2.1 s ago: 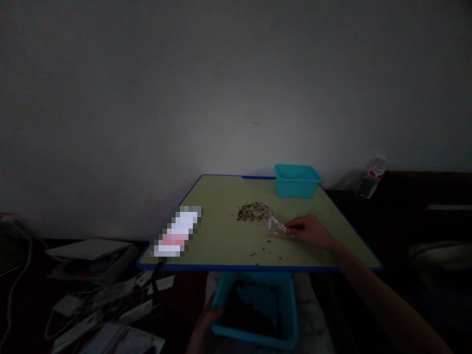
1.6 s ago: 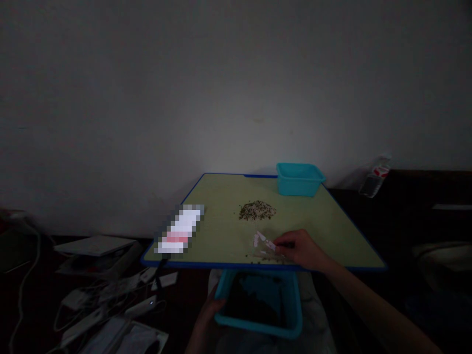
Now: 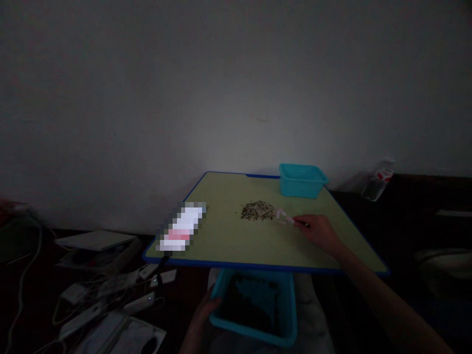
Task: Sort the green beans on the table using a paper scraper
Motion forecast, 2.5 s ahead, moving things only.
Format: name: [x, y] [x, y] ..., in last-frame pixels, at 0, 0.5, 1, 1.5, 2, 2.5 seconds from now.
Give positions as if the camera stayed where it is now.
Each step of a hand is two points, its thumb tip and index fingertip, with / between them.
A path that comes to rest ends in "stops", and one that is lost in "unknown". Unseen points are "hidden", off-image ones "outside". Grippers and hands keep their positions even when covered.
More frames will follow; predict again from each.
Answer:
small folded paper scraper: [285, 217] [282, 214] [278, 215] [275, 216] [275, 217] [272, 221]
right hand: [296, 222]/[289, 222] [293, 219]/[286, 219] [289, 220]/[282, 220] [287, 220]/[280, 220] [286, 222]/[280, 222] [285, 224]/[278, 224]

